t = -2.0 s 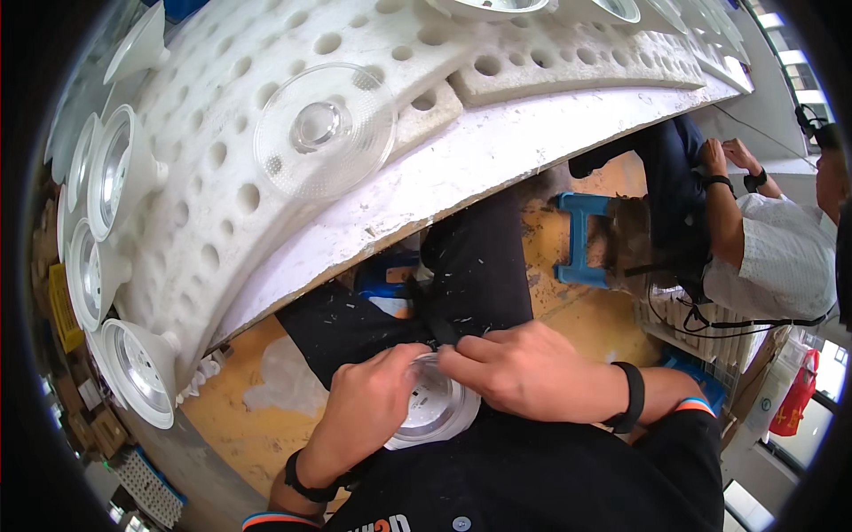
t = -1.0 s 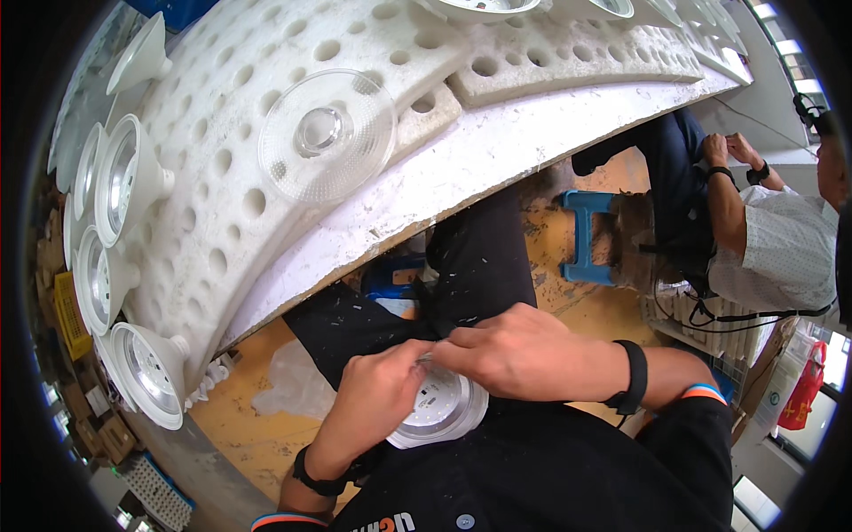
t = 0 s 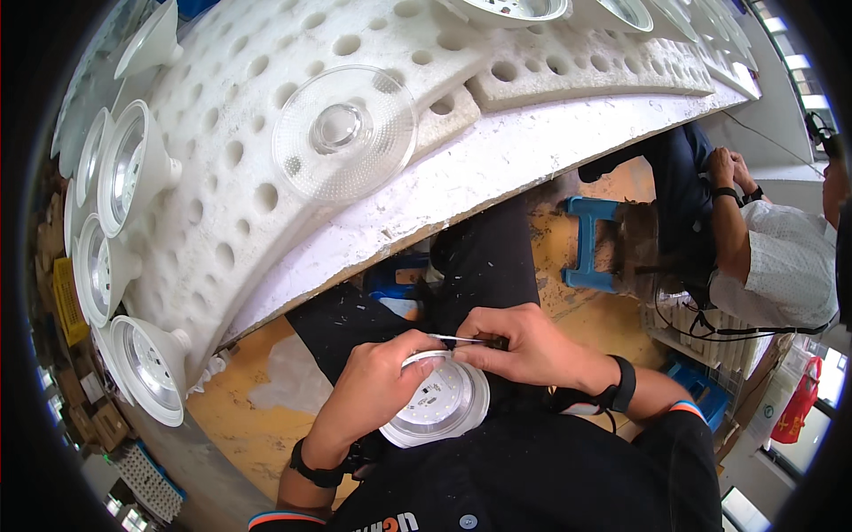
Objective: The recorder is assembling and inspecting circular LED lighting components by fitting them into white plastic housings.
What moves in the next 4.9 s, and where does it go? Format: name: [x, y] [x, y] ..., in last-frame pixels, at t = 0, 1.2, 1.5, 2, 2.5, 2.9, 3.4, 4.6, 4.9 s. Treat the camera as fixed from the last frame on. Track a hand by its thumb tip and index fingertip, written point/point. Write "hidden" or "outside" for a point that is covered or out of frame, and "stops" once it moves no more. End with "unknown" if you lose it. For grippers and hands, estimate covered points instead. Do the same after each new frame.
thin metal scraping blade: [457, 338] [450, 331] [458, 337] [473, 348] [488, 359] [482, 355] hidden [477, 343] hidden
left hand: [434, 363]/[434, 347] [416, 346]/[430, 332] [416, 344]/[428, 329] [424, 355]/[438, 335] [432, 368]/[445, 347] [435, 370]/[447, 346] [437, 360]/[447, 343] [426, 349]/[429, 339] [429, 360]/[435, 344]
right hand: [458, 365]/[455, 343] [488, 357]/[461, 329] [486, 359]/[458, 327] [479, 369]/[452, 349] [519, 375]/[508, 361] [519, 370]/[505, 358] [487, 362]/[474, 350] [509, 357]/[485, 334] [509, 365]/[477, 342]

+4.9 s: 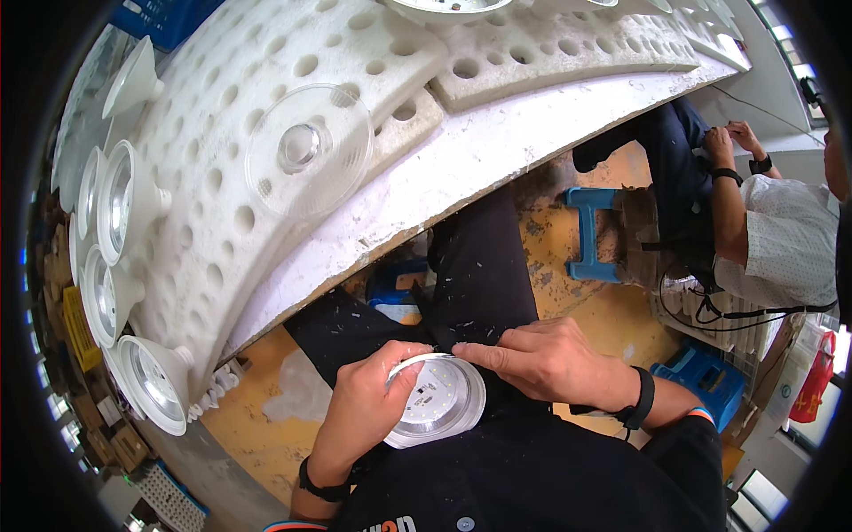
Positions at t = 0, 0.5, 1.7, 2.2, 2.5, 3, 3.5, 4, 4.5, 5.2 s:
left hand: [417, 365]/[423, 349] [428, 354]/[433, 343] [403, 375]/[410, 361] [405, 386]/[410, 368] [410, 388]/[418, 368] [428, 380]/[437, 361] [435, 376]/[446, 358] [432, 366]/[441, 352] [431, 356]/[435, 339] [435, 348]/[431, 342]
right hand: [498, 367]/[461, 345] [506, 364]/[474, 342] [514, 396]/[482, 368] [512, 399]/[471, 376] [515, 399]/[472, 376] [503, 390]/[457, 367] [513, 384]/[458, 363] [510, 379]/[471, 353] [469, 366]/[428, 344] [450, 361]/[444, 340]

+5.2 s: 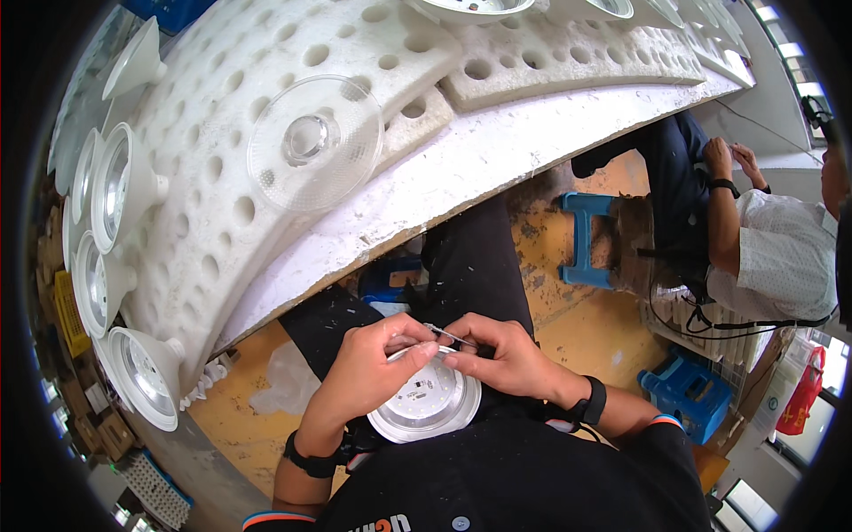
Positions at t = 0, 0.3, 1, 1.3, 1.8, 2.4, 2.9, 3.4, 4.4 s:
left hand: [432, 348]/[428, 341] [400, 317]/[407, 336] [406, 353]/[420, 335] [410, 358]/[423, 337] [409, 358]/[425, 339] [406, 355]/[421, 338] [417, 360]/[429, 335] [408, 349]/[422, 329] [420, 362]/[435, 342]
right hand: [446, 360]/[441, 340] [449, 362]/[445, 346] [480, 368]/[448, 336] [475, 370]/[444, 338] [463, 381]/[424, 356] [475, 368]/[446, 337] [453, 374]/[420, 348] [487, 366]/[460, 329] [481, 374]/[447, 349]

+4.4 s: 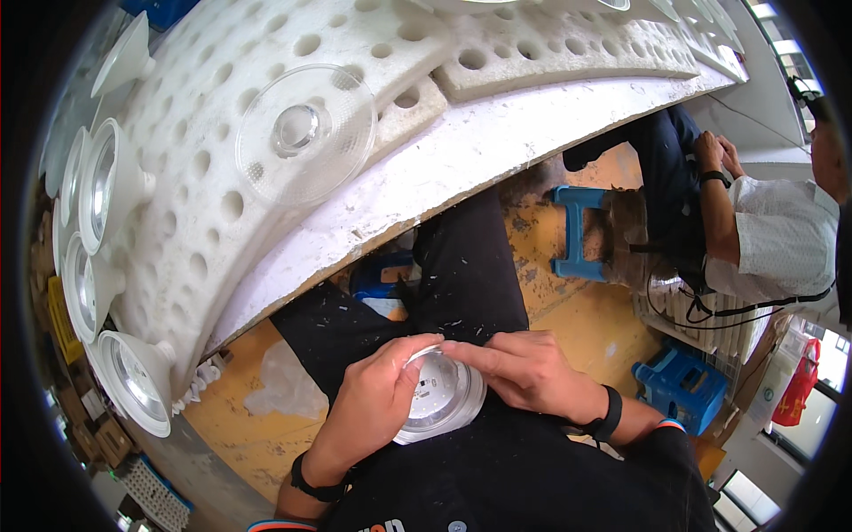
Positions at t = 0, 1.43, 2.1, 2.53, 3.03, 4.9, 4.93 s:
left hand: [417, 358]/[433, 337] [421, 361]/[435, 341] [422, 353]/[431, 334] [435, 355]/[435, 329] [423, 331]/[427, 333] [408, 361]/[418, 336] [408, 361]/[418, 336]
right hand: [480, 369]/[445, 345] [477, 378]/[466, 365] [485, 353]/[466, 338] [459, 348]/[461, 330] [449, 343]/[446, 322] [495, 371]/[459, 344] [496, 372]/[460, 345]

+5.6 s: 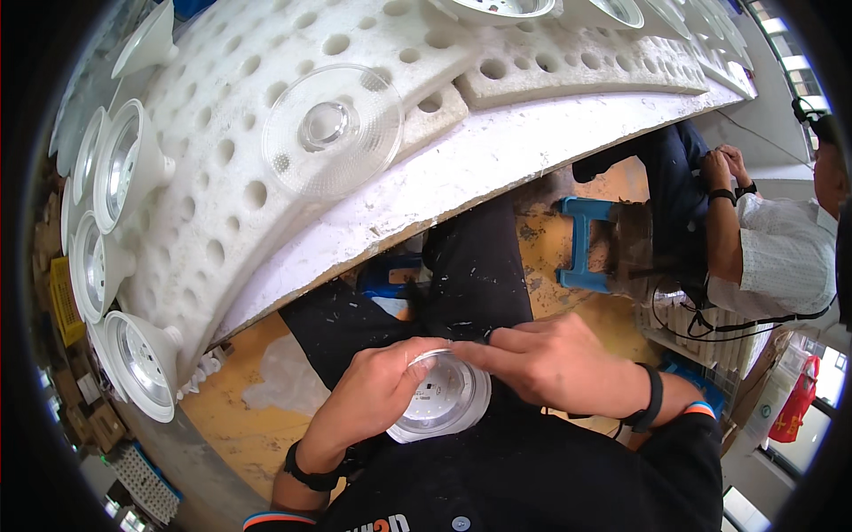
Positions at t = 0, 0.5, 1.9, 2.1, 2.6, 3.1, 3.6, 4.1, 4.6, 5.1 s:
white round LED lamp housing: [438, 395] [438, 395] [429, 387] [430, 384] [423, 384] [423, 383] [428, 385] [429, 389] [429, 389] [436, 399]
thin metal scraping blade: hidden hidden [447, 326] [444, 322] [444, 321] [444, 330] [448, 333] [451, 336] [455, 339] [471, 353]
left hand: [427, 363]/[441, 342] [433, 360]/[446, 341] [441, 350]/[440, 332] [432, 342]/[434, 333] [414, 345]/[434, 327] [403, 348]/[428, 324] [413, 356]/[433, 329] [411, 364]/[434, 332] [409, 366]/[432, 336] [421, 376]/[441, 343]
right hand: [507, 374]/[467, 344] [493, 367]/[453, 344] [444, 360]/[445, 330] [446, 355]/[443, 328] [443, 348]/[439, 329] [478, 361]/[451, 324] [477, 365]/[449, 327] [454, 379]/[414, 351] [485, 361]/[463, 335] [505, 366]/[487, 349]

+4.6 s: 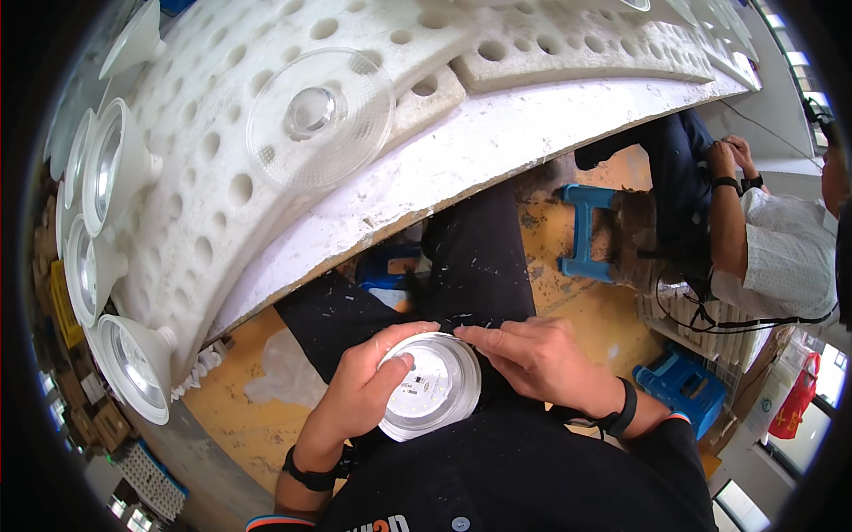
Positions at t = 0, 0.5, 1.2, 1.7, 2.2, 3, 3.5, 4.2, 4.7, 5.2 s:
white round LED lamp housing: [427, 386] [434, 396] [437, 396] [438, 396] [435, 393] [424, 387] [423, 382] [434, 393] [441, 399] [446, 398]
thin metal scraping blade: [454, 334] [470, 349] hidden hidden hidden [428, 323] [438, 324] hidden hidden hidden
left hand: [407, 362]/[430, 331] [419, 374]/[439, 339] [427, 369]/[444, 340] [422, 367]/[441, 339] [421, 366]/[438, 330] [405, 333]/[427, 310] [400, 355]/[428, 320] [426, 386]/[445, 337] [433, 393]/[445, 345] [445, 386]/[461, 345]
right hand: [485, 356]/[462, 330] [506, 362]/[486, 345] [499, 360]/[473, 344] [489, 358]/[465, 343] [462, 364]/[455, 354] [434, 350]/[429, 328] [474, 357]/[444, 321] [467, 379]/[424, 360] [504, 359]/[455, 344] [502, 371]/[454, 355]

